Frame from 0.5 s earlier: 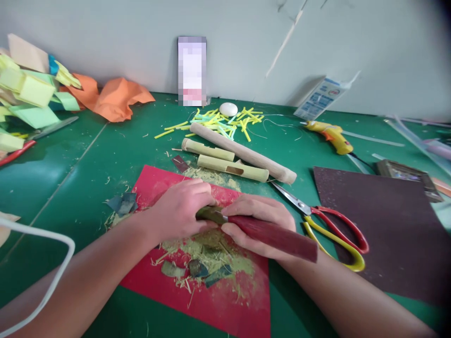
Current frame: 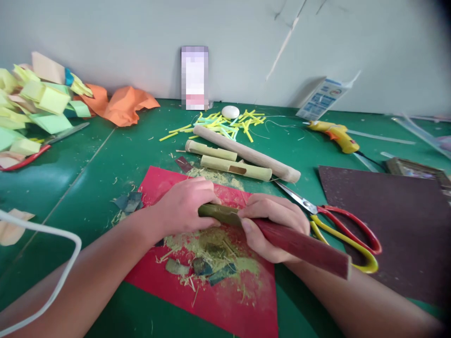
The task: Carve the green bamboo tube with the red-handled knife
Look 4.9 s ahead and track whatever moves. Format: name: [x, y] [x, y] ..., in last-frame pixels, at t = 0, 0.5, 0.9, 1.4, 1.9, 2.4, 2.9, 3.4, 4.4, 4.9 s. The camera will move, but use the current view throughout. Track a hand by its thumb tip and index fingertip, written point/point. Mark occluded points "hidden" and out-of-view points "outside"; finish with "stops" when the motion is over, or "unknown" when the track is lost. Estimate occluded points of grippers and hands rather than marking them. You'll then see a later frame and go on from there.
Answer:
red-handled carving knife: [290, 242] [301, 242] [285, 236] [302, 243] [304, 235] [287, 233] [308, 235] [279, 221] [278, 223] [284, 221]
right hand: [246, 219]/[248, 222] [250, 218]/[251, 223] [238, 221]/[239, 221] [251, 218]/[253, 225] [253, 215]/[253, 220] [239, 220]/[239, 222] [255, 213]/[261, 225] [236, 215]/[237, 214] [236, 217]/[234, 216] [236, 211]/[236, 208]

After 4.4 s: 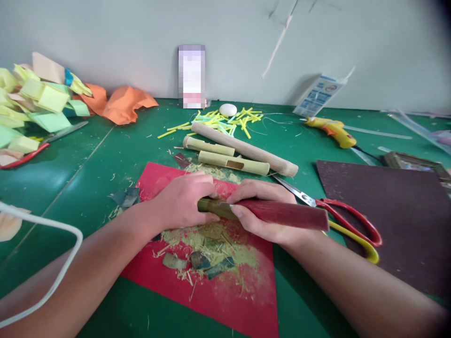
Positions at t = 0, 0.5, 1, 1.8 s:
red-handled carving knife: [275, 212] [280, 209] [254, 290] [243, 282]
right hand: [233, 208]/[231, 207] [233, 202]/[233, 199] [221, 257]/[214, 249] [216, 277]/[202, 252]

